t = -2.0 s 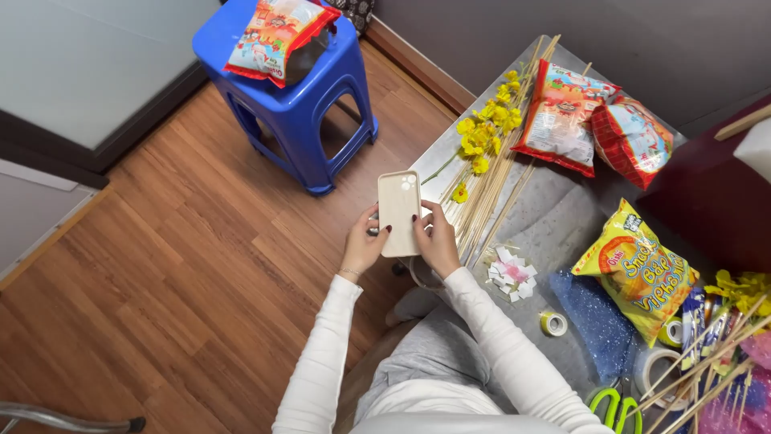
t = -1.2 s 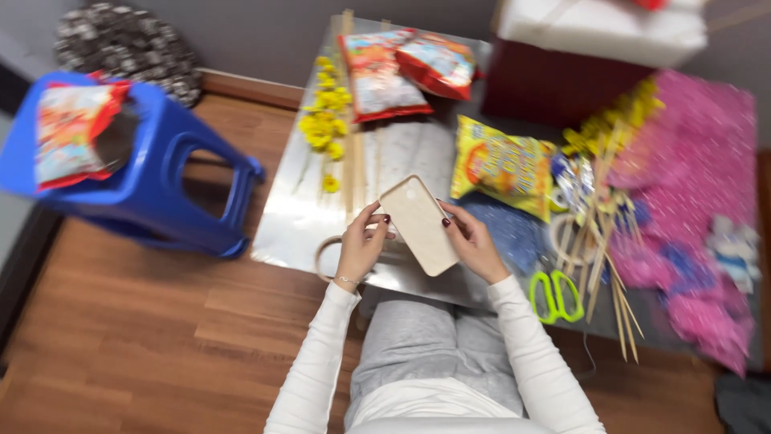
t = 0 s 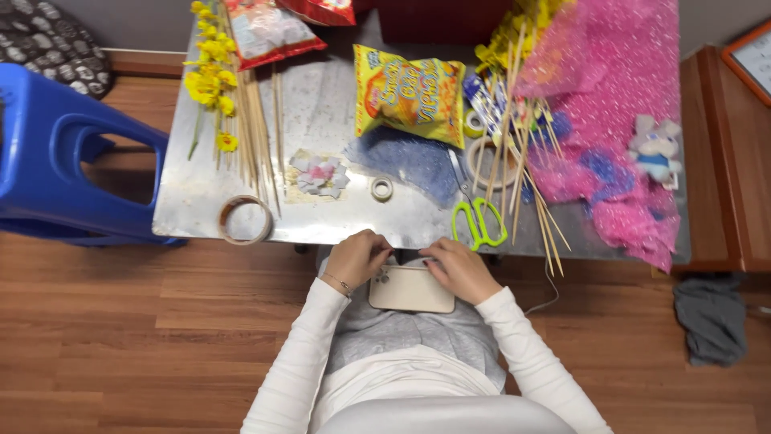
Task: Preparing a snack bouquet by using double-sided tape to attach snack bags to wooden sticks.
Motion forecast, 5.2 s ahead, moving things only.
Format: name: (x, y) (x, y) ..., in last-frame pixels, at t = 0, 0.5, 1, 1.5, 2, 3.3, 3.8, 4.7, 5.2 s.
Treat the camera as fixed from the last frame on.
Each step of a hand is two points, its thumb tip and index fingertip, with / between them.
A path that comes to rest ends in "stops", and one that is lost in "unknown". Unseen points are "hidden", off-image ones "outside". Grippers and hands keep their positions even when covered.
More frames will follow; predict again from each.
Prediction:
bundle of wooden skewers: (255, 127) (255, 127) (255, 127) (236, 118) (252, 122) (225, 108) (222, 120) stops
brown tape roll: (245, 221) (245, 221) (245, 221) (245, 221) (245, 221) (245, 221) (242, 233) (302, 156) (300, 155)
left hand: (384, 255)/(386, 253) (232, 163)/(225, 154) (203, 148)/(189, 137) (199, 153)/(199, 137) (225, 134)/(210, 120) (206, 153)/(195, 135) (194, 223)/(191, 215) (281, 214)/(282, 209) (272, 229)/(271, 229)
right hand: (430, 266)/(423, 257) (316, 172)/(308, 163) (215, 153)/(207, 135) (229, 121)/(232, 101) (262, 133)/(278, 114) (245, 176)/(244, 165) (238, 205)/(244, 202) (316, 148)/(322, 144) (314, 145)/(318, 141)

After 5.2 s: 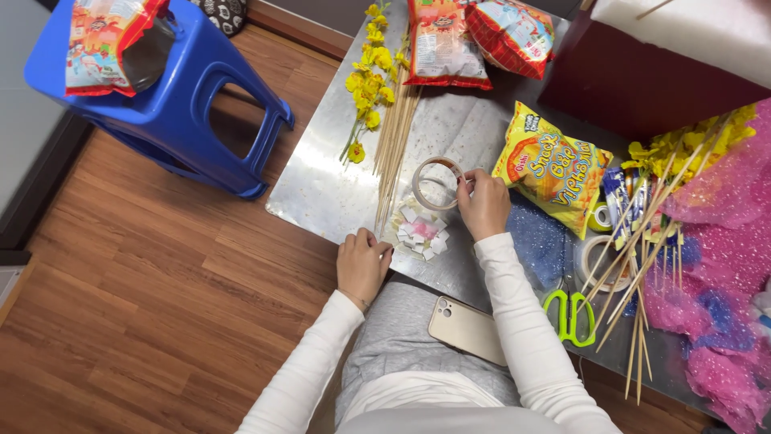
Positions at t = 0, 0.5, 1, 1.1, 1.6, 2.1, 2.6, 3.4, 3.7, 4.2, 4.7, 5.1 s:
bundle of wooden skewers: (395, 139) (397, 121) (398, 107) (399, 109) (396, 114) (397, 121) stops
small yellow tape roll: (495, 250) (495, 250) (495, 250) (495, 250) (495, 250) (495, 250) (495, 250) (495, 250) (495, 250) (508, 257) (548, 232) (553, 228)
large blue glitter mesh piece: (534, 244) (534, 244) (534, 244) (534, 244) (534, 244) (534, 244) (534, 244) (534, 244) (534, 244) (558, 242) (547, 242) (557, 235)
left hand: (390, 251)/(388, 249) (398, 183)/(387, 155) (390, 168)/(388, 144) (391, 168)/(389, 142) (388, 180)/(392, 154) (384, 179)/(391, 165) (412, 205)/(411, 203) (434, 235)/(432, 234) (513, 221)/(494, 194) (509, 232)/(503, 222) (513, 241)/(522, 233) (531, 216)/(541, 200)
right hand: (463, 186)/(467, 183) (460, 172)/(465, 171) (452, 163)/(455, 160) (451, 163)/(454, 160) (440, 184)/(447, 183) (433, 218)/(431, 216) (435, 220)/(436, 218) (470, 217)/(470, 216) (548, 245)/(554, 236) (513, 274)/(528, 250) (558, 244)/(576, 224) (560, 240)/(582, 219)

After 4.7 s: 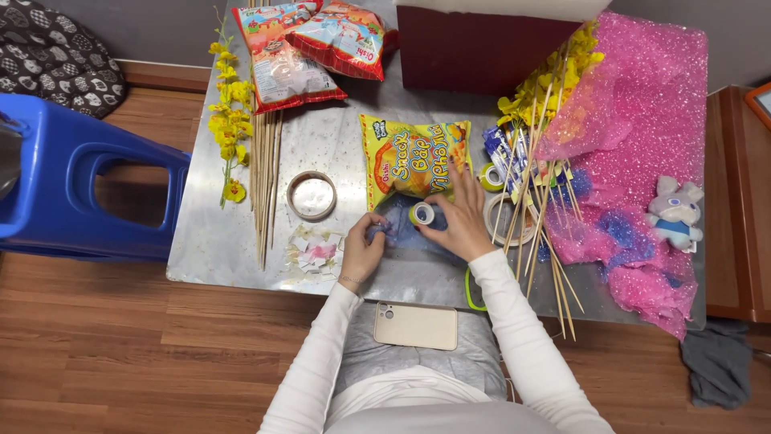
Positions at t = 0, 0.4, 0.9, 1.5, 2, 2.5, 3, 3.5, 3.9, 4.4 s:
small yellow tape roll: (422, 213) (425, 208) (429, 251) (418, 246) stops
large blue glitter mesh piece: (410, 227) (386, 224) (446, 221) (679, 221) (728, 215) outside outside (748, 146) outside outside
pink glitter mesh piece: (581, 118) (581, 118) (581, 118) (581, 118) (581, 118) (581, 118) (581, 118) (610, 104) (712, 67) (728, 101)
left hand: (382, 235)/(388, 226) (361, 214)/(365, 197) (390, 202)/(403, 187) (607, 176)/(617, 163) (610, 198)/(625, 179) (670, 190)/(661, 159) (684, 150)/(713, 94) (636, 122)/(650, 109) (726, 97)/(761, 58) (728, 162)/(764, 122)
right hand: (422, 224)/(429, 202) (423, 220)/(433, 195) (432, 265)/(447, 233) (678, 249)/(688, 237) (737, 223)/(769, 213) outside (749, 167)/outside (731, 159)/(756, 156) (754, 179)/(753, 174) outside

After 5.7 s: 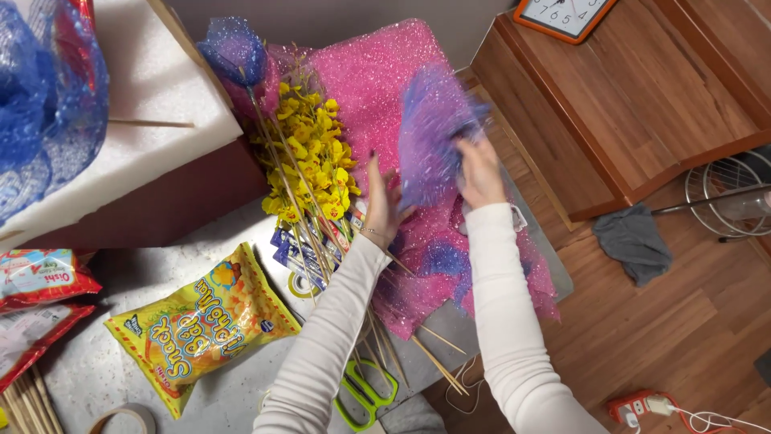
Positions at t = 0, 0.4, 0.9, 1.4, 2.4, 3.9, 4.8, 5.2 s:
large blue glitter mesh piece: (436, 133) (435, 172) (399, 180) stops
small pink glitter mesh piece: (413, 301) (413, 301) (414, 302) (449, 262) (457, 156) (427, 169) (416, 177) (416, 177)
small blue glitter mesh piece: (367, 282) (367, 282) (367, 282) (367, 282) (367, 282) (367, 282) (367, 282) (349, 276)
left hand: (370, 150)/(393, 168) (404, 197)/(396, 182) (395, 305)/(388, 289) (419, 287)/(414, 278) (423, 182)/(443, 177) (415, 204)/(425, 186) (359, 302)/(366, 285) (375, 273)/(376, 266)
right hand: (455, 141)/(457, 120) (468, 183)/(500, 153) (430, 294)/(429, 286) (490, 265)/(497, 254) (477, 158)/(485, 156) (472, 258)/(473, 249) (392, 276)/(394, 273) (387, 287)/(391, 277)

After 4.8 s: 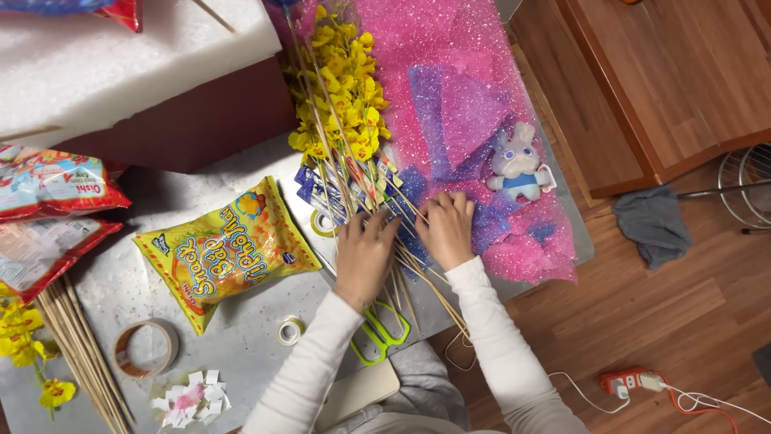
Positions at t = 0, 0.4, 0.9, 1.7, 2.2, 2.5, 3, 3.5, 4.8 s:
small blue glitter mesh piece: (410, 193) (415, 191) (416, 191) (446, 199) (441, 207) (436, 193) (481, 142) (500, 142) (554, 125)
left hand: (390, 238)/(399, 221) (408, 213)/(409, 206) (399, 214)/(397, 211) (404, 196)/(399, 168) (415, 190)/(409, 180) (409, 161)/(414, 160) (441, 127)/(431, 112) (441, 230)/(426, 206) (478, 217)/(483, 182)
right hand: (420, 220)/(423, 218) (413, 231)/(418, 222) (414, 220)/(419, 214) (463, 194)/(475, 161) (454, 213)/(470, 170) (436, 204)/(459, 163) (467, 186)/(471, 173) (496, 141)/(523, 117) (559, 157)/(576, 115)

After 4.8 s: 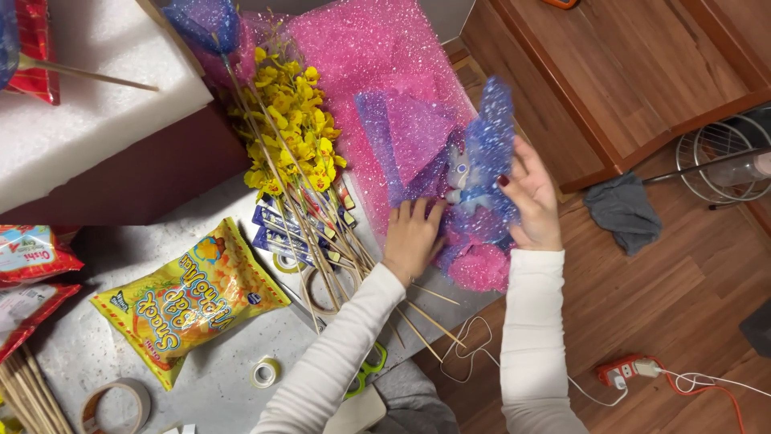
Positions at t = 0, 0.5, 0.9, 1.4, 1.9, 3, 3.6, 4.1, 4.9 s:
small yellow tape roll: (265, 373) (265, 373) (265, 373) (265, 373) (265, 373) (254, 393) (194, 372) outside (271, 382)
yellow snack bag: (190, 300) (190, 300) (190, 300) (190, 300) (190, 300) (190, 300) (181, 292) (208, 346) (245, 397)
small blue glitter mesh piece: (487, 151) (452, 132) (435, 141) (427, 140) stops
left hand: (441, 239)/(441, 204) (419, 177)/(417, 148) (406, 186)/(399, 162) (352, 249)/(360, 277) (216, 428)/(206, 417) outside/(225, 403) (165, 403)/(172, 376) outside (236, 423)/(240, 398)
right hand: (502, 176)/(515, 134) (459, 158)/(490, 93) (449, 162)/(450, 135) (377, 238)/(376, 246) (291, 395)/(279, 375) (257, 405)/(243, 376) (230, 316)/(177, 300) (243, 370)/(241, 321) (280, 395)/(235, 382)

